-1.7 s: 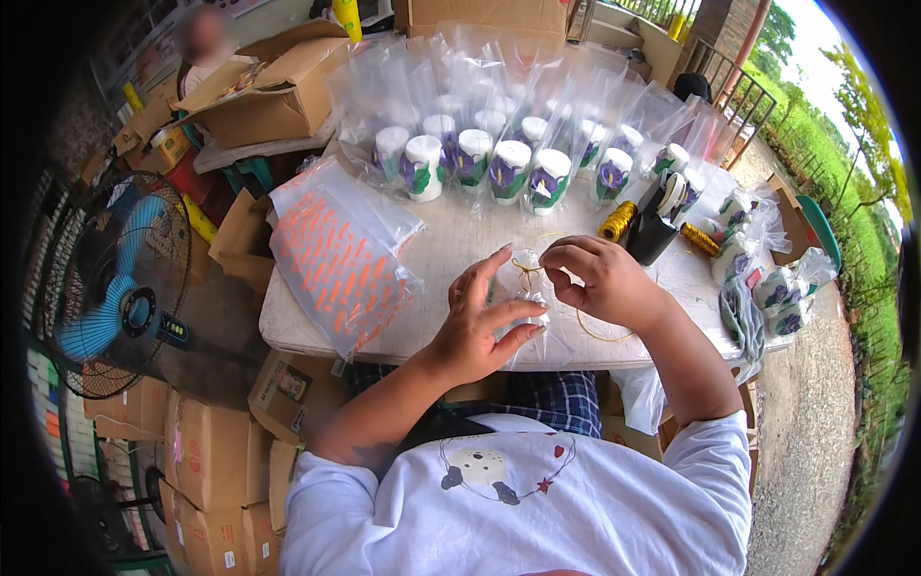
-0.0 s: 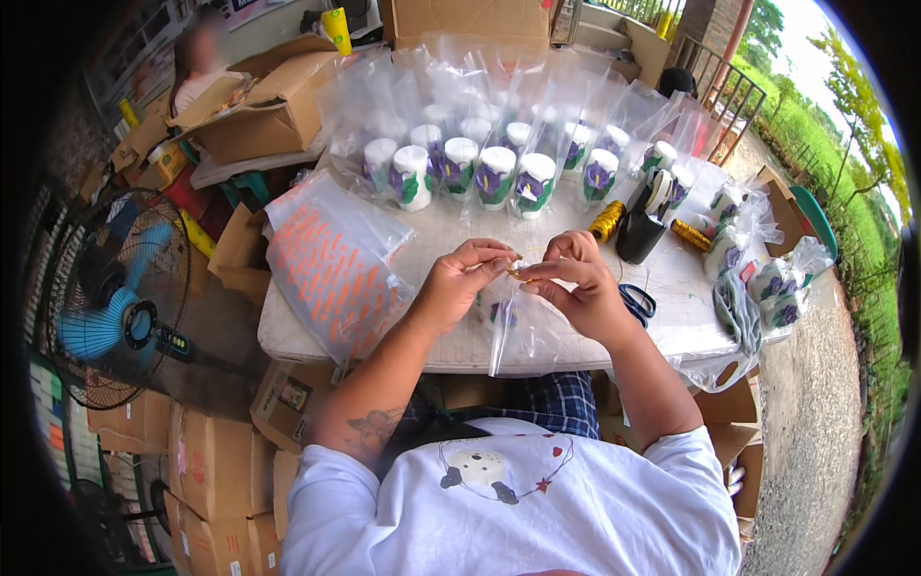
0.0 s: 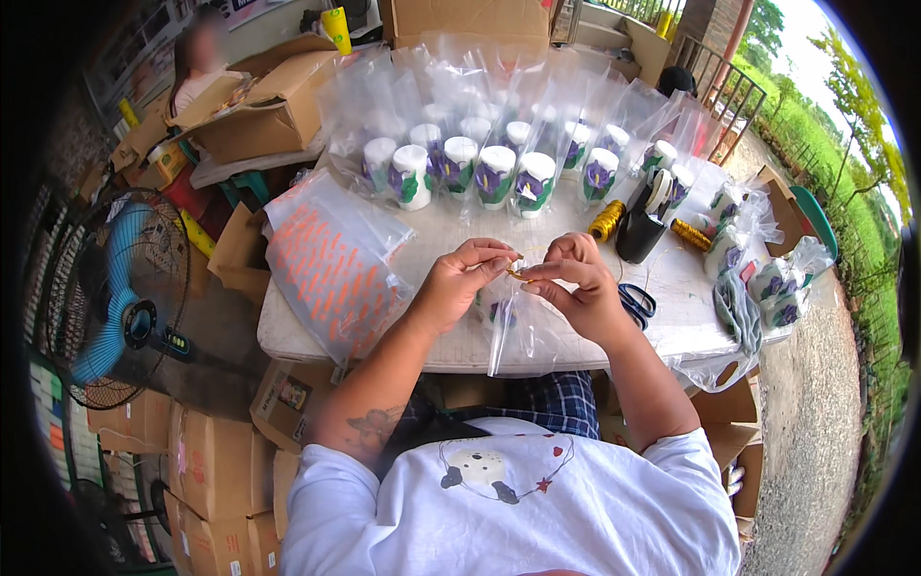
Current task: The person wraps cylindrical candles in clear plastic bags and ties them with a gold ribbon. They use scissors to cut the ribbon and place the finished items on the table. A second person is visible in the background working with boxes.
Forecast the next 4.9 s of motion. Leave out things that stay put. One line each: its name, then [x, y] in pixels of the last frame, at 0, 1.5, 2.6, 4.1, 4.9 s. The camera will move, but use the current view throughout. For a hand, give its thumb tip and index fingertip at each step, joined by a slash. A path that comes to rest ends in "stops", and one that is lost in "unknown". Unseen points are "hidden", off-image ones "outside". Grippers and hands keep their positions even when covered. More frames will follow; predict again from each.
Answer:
white flower candle in clear bag: [504, 302] [503, 286] [503, 286] [494, 276] [469, 271]
black-handled scissors: [633, 301] [611, 285] [611, 286] [615, 294] [615, 294]
thin gold ribbon strand: [521, 271] [569, 299] stops
left hand: [503, 263]/[513, 259] [526, 254]/[531, 230] [468, 316]/[479, 243] [521, 305]/[484, 240] [446, 273]/[459, 218]
right hand: [530, 294]/[529, 279] [638, 314]/[642, 297] [623, 304]/[628, 288] [657, 197]/[651, 204] [592, 277]/[591, 244]

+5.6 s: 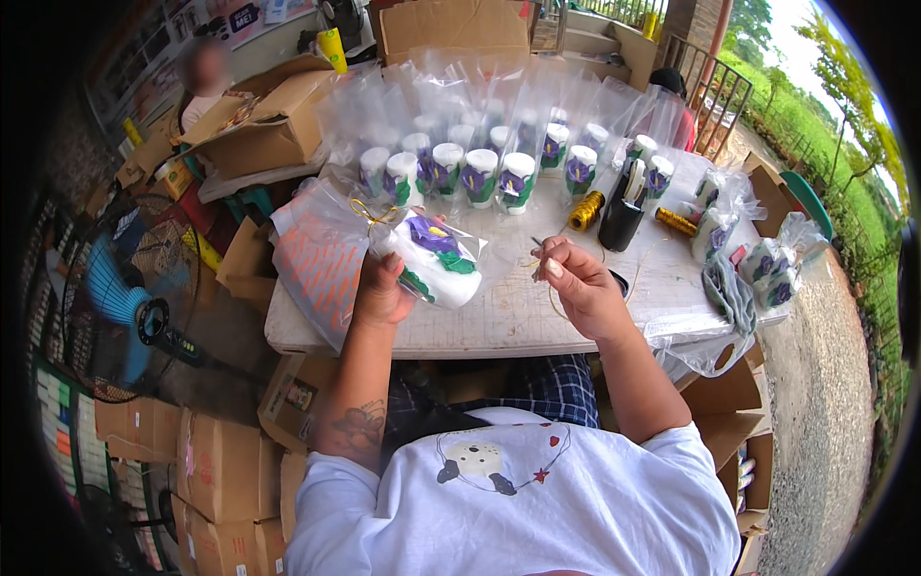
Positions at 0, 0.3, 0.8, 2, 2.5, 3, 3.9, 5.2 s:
white flower candle in clear bag: [432, 261] [437, 262] [425, 254] [454, 256] [462, 263] [471, 269] [441, 253] [424, 244]
left hand: [397, 259]/[422, 210] [388, 268]/[424, 214] [378, 260]/[413, 204] [422, 243]/[439, 217] [486, 277]/[432, 223] [467, 299]/[488, 233] [408, 217]/[412, 207] [394, 227]/[387, 186]
right hand: [551, 265]/[546, 267] [508, 278]/[506, 288] [529, 308]/[531, 305] [481, 280]/[493, 275] [634, 197]/[632, 208] [626, 221]/[627, 225] [506, 290]/[525, 253] [511, 273]/[507, 285]

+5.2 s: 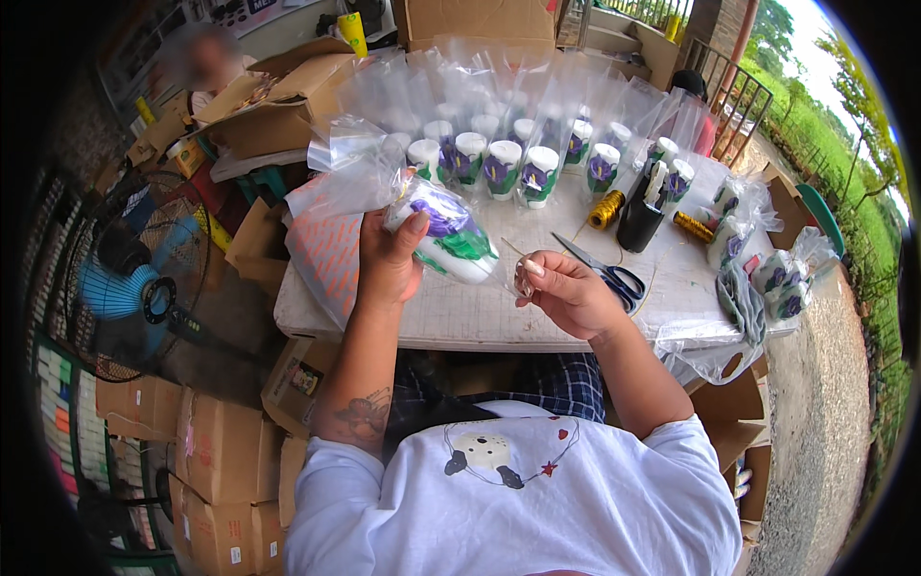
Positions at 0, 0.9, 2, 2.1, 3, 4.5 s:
white flower candle in clear bag: [448, 233] [483, 255] [730, 263] stops
white flower candle in clear bag: [538, 176] [538, 176] [538, 176] [538, 176] [541, 179] [507, 262]
black-handled scissors: [606, 274] [606, 274] [606, 274] [606, 274] [647, 278] [681, 309]
left hand: [419, 215]/[411, 172] [453, 227]/[453, 198] [500, 286]/[491, 255] [500, 284]/[490, 255] [573, 131]/[540, 105] [476, 242]/[446, 173]
right hand: [535, 268]/[529, 280] [508, 297]/[531, 257] [711, 267]/[754, 269] [701, 273]/[746, 273] [647, 289]/[646, 271] [544, 287]/[544, 250]

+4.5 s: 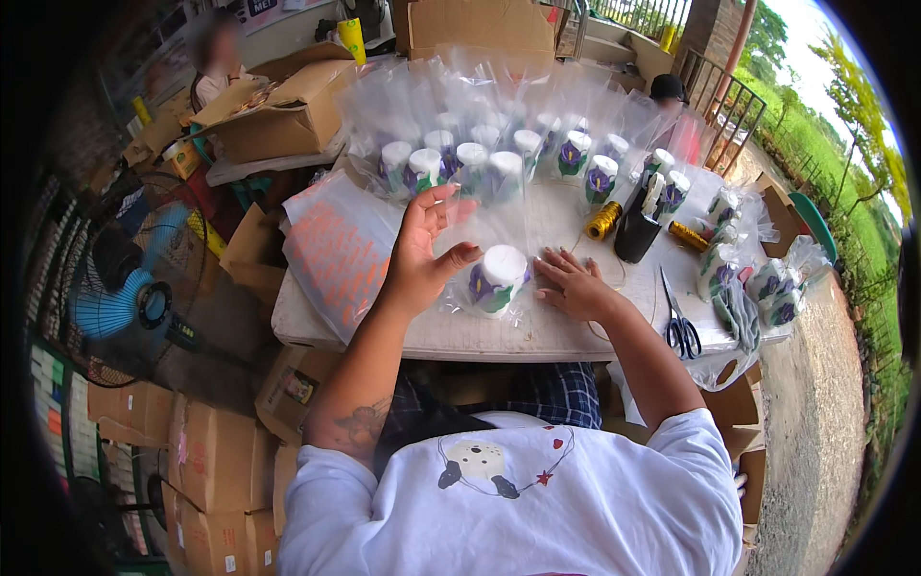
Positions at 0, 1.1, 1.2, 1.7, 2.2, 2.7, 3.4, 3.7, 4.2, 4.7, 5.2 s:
white flower candle in clear bag: [497, 279] [497, 279] [497, 279] [497, 279] [497, 279] [512, 278] [512, 277] [515, 280] [513, 279] [514, 286] [516, 287]
thin gold ribbon strand: [590, 320] [566, 297] [543, 329] [512, 345] [538, 281] [520, 271] [521, 252] [519, 260] [516, 254] [524, 247] [533, 227]
left hand: [482, 254]/[450, 184] [504, 324]/[477, 285] [512, 356]/[506, 332] [481, 348]/[487, 346] [437, 242]/[446, 245] [477, 233]/[482, 234] [488, 211]/[490, 213] [511, 226]/[514, 226] [513, 227]/[516, 223] [523, 225]/[521, 222] [520, 217]/[517, 220]
right hand: [543, 298]/[542, 262] [572, 302]/[580, 300] [551, 327]/[560, 324] [532, 343]/[522, 348] [579, 274]/[568, 269] [540, 215]/[530, 219] [540, 205]/[530, 208] [521, 213]/[516, 208] [513, 204]/[501, 197] [524, 268]/[526, 256] [526, 261]/[533, 248]

